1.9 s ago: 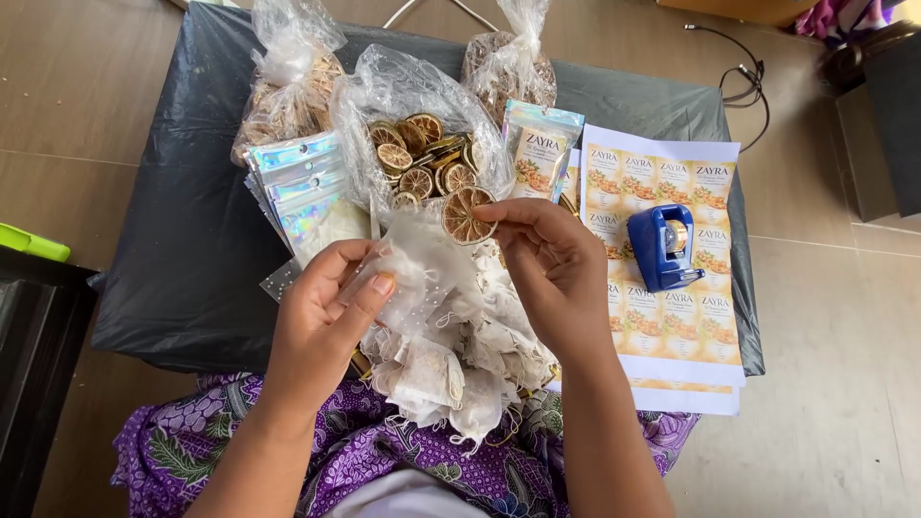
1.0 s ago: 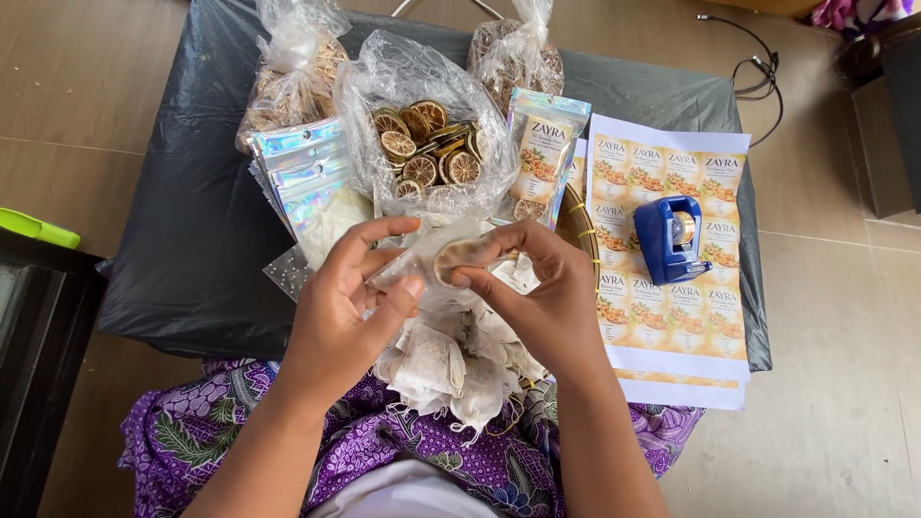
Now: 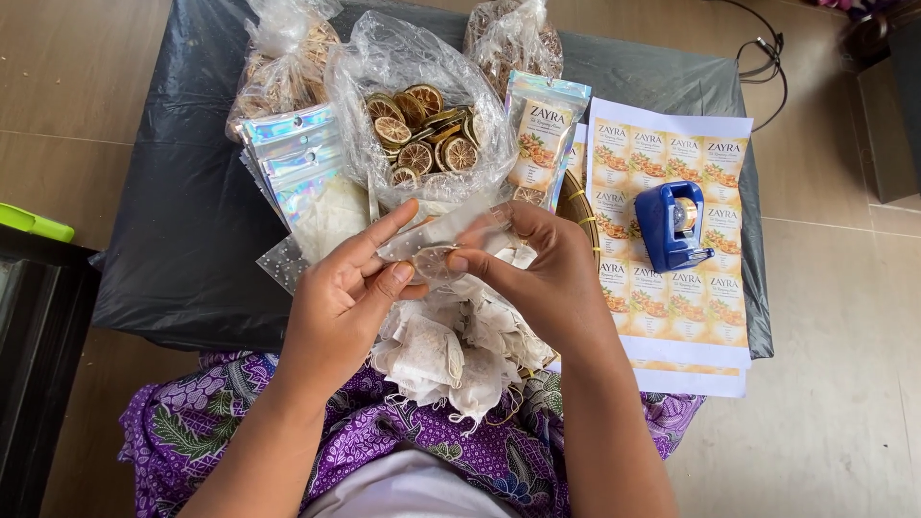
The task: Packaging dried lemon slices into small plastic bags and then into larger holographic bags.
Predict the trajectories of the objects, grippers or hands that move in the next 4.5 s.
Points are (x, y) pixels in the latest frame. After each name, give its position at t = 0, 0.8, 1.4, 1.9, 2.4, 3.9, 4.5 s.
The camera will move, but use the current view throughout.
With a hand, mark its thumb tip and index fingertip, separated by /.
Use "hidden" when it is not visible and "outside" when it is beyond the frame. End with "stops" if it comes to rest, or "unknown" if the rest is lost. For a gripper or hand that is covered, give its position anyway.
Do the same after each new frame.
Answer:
dried lemon slice: (436, 263) (428, 281) (440, 277) (441, 284) (435, 289) (442, 293) (449, 291)
small clear dotted plastic bag: (436, 252) (436, 265) (440, 261) (441, 271) (437, 273) (444, 283) (445, 280)
left hand: (408, 264)/(413, 200) (423, 280)/(428, 236) (437, 270)/(434, 243) (421, 261)/(409, 252) (405, 250)/(393, 254) (415, 269)/(410, 261) (445, 284)/(432, 223)
right hand: (443, 259)/(461, 243) (446, 279)/(460, 233) (464, 256)/(476, 243) (468, 265)/(481, 258) (480, 268)/(491, 264) (483, 270)/(488, 263) (492, 278)/(511, 257)

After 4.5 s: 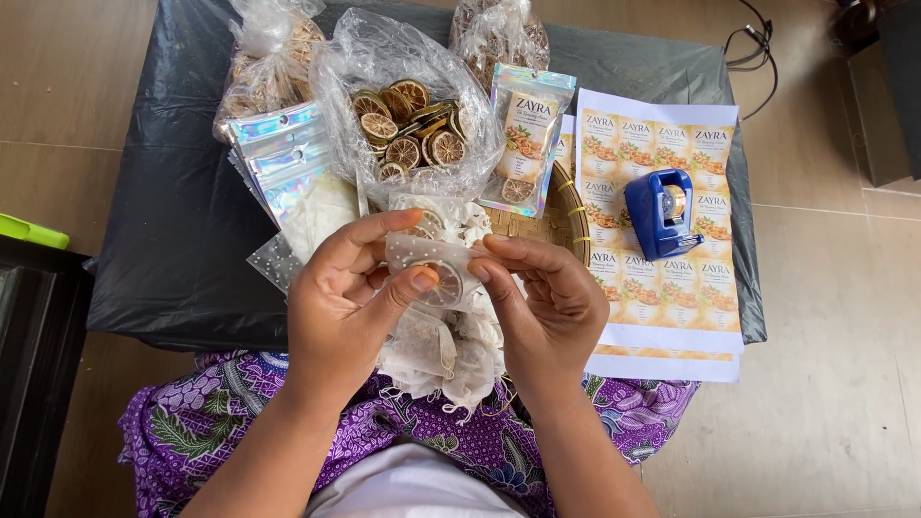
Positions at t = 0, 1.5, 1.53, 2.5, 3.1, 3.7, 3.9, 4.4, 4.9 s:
small clear dotted plastic bag: (429, 270) (441, 269) (441, 268) (427, 251) (420, 266) (419, 269) (425, 269) (435, 257) (447, 283)
left hand: (428, 275)/(415, 215) (428, 264)/(449, 230) (427, 264)/(447, 229) (422, 275)/(413, 212) (415, 279)/(417, 225) (416, 280)/(423, 232) (422, 286)/(424, 234) (419, 276)/(420, 224) (419, 273)/(414, 260)
right hand: (476, 267)/(494, 246) (479, 258)/(485, 253) (480, 258)/(484, 253) (473, 284)/(529, 220) (472, 297)/(467, 287) (463, 310)/(467, 294) (496, 302)/(486, 293) (562, 273)/(510, 232) (488, 280)/(489, 267)

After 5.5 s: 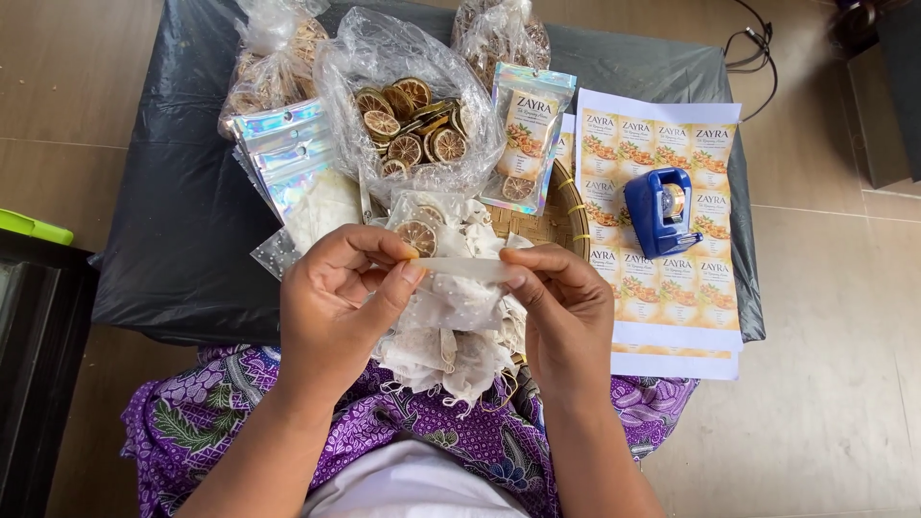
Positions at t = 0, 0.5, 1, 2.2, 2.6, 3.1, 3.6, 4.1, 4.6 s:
dried lemon slice: hidden hidden hidden hidden hidden (454, 231) (450, 227) (354, 193) (393, 218)
small clear dotted plastic bag: (455, 292) (460, 303) (461, 305) (458, 255) (463, 211) (452, 226) (450, 218) (349, 189) (388, 214)
small sachet containing a lemon slice: (414, 237) (414, 237) (414, 237) hidden hidden hidden hidden (405, 241) (445, 227)
left hand: (415, 269)/(408, 255) (413, 285)/(426, 280) (401, 309)/(433, 309) (435, 243)/(450, 240) (443, 237)/(439, 199) (424, 233)/(438, 217) (448, 232)/(445, 222) (344, 198)/(336, 176) (384, 215)/(376, 207)
right hand: (510, 274)/(515, 255) (525, 286)/(512, 289) (516, 291)/(507, 306) (478, 248)/(475, 252) (480, 218)/(510, 199) (465, 235)/(520, 172) (456, 235)/(472, 237) (412, 263)/(449, 236) (486, 225)/(516, 231)

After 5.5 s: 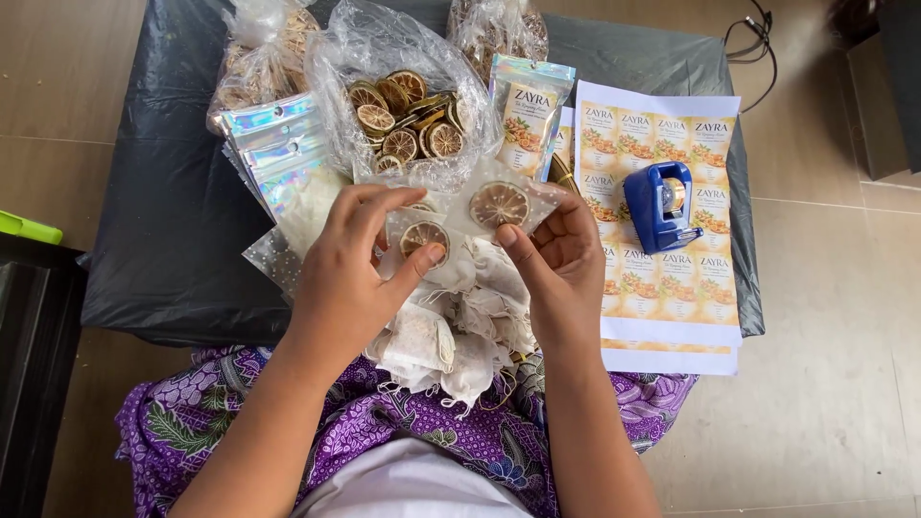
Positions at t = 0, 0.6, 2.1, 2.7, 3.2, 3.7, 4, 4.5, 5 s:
dried lemon slice: (424, 242) (432, 244) (412, 243) (386, 228) (415, 247) (407, 247) (407, 247) hidden hidden
small clear dotted plastic bag: (424, 245) (434, 241) (412, 244) (386, 228) (415, 248) (403, 247) (403, 247) hidden hidden
small sachet containing a lemon slice: (499, 206) hidden (498, 210) (444, 227) (440, 222) (431, 219) hidden hidden hidden
left hand: (435, 247)/(410, 186) (431, 243)/(419, 243) (410, 246)/(392, 179) (399, 227)/(381, 188) (428, 246)/(421, 207) (298, 182)/(279, 153) (238, 175)/(223, 159) (260, 184)/(258, 165) (254, 164)/(214, 136)
right hand: (499, 229)/(533, 189) (443, 261)/(449, 233) (497, 224)/(533, 175) (450, 231)/(474, 174) (454, 234)/(465, 191) (441, 235)/(447, 188) (377, 234)/(368, 199) (327, 207)/(252, 140) (342, 197)/(286, 163)

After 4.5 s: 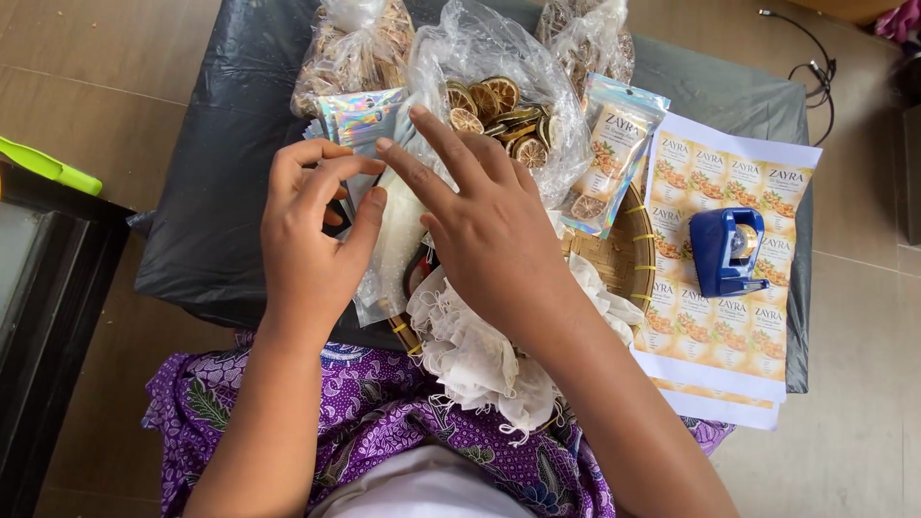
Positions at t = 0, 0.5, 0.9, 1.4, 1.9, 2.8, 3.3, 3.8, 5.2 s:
holographic zip pouch: (366, 132) (375, 142) (353, 151) (427, 152) (532, 272) (514, 265) (492, 281) (469, 266) (360, 199)
left hand: (377, 188)/(378, 169) (365, 163)/(335, 131) (301, 126)/(294, 119) (402, 141)/(397, 126) (611, 280)/(625, 245) (590, 346)/(560, 367) (532, 325)/(558, 216) (505, 318)/(504, 198) (430, 221)/(421, 178)
right hand: (433, 219)/(383, 145) (454, 213)/(406, 171) (445, 224)/(394, 172) (507, 233)/(542, 170) (588, 311)/(585, 312) (645, 341)/(630, 337) (589, 354)/(545, 342) (568, 364)/(552, 304) (577, 311)/(605, 293)

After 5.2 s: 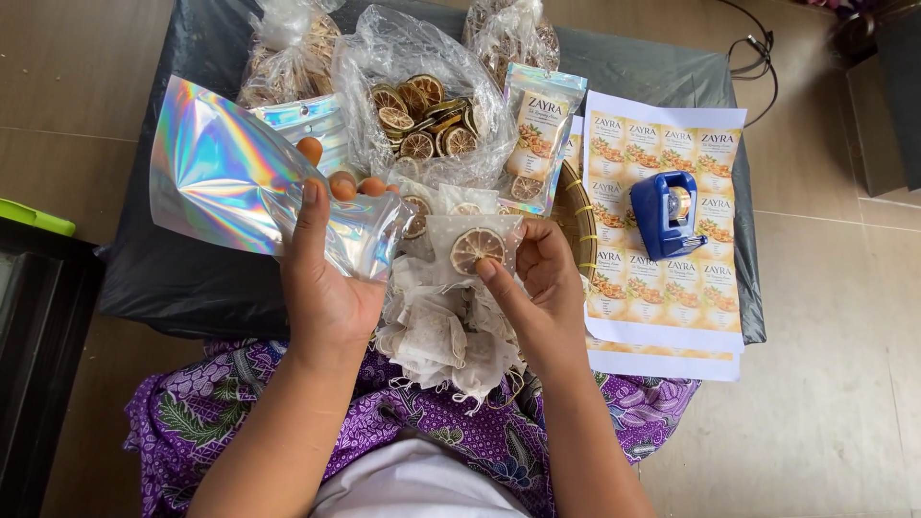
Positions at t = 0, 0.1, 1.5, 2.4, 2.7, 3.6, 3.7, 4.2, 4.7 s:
dried lemon slice: (476, 252) (472, 256) (460, 263) (467, 263) (463, 259) (426, 221) (414, 213) (398, 209) (373, 208)
small clear dotted plastic bag: (473, 249) (467, 253) (463, 260) (474, 259) (469, 256) (426, 221) (414, 213) (398, 209) (373, 208)
holographic zip pouch: (271, 187) (283, 183) (359, 191) (356, 181) (373, 188) (412, 193) (411, 195) (414, 215) (407, 222)
left hand: (314, 188)/(311, 155) (326, 188)/(322, 150) (438, 222)/(443, 157) (452, 236)/(486, 183) (476, 258)/(522, 190) (477, 250)/(469, 218) (470, 250)/(468, 227) (435, 243)/(425, 204) (413, 222)/(403, 181)
right hand: (479, 263)/(506, 245) (478, 269)/(497, 246) (477, 264)/(476, 247) (491, 291)/(521, 228) (481, 284)/(510, 223) (469, 267)/(498, 252) (464, 269)/(494, 255) (463, 278)/(490, 269) (461, 290)/(486, 276)

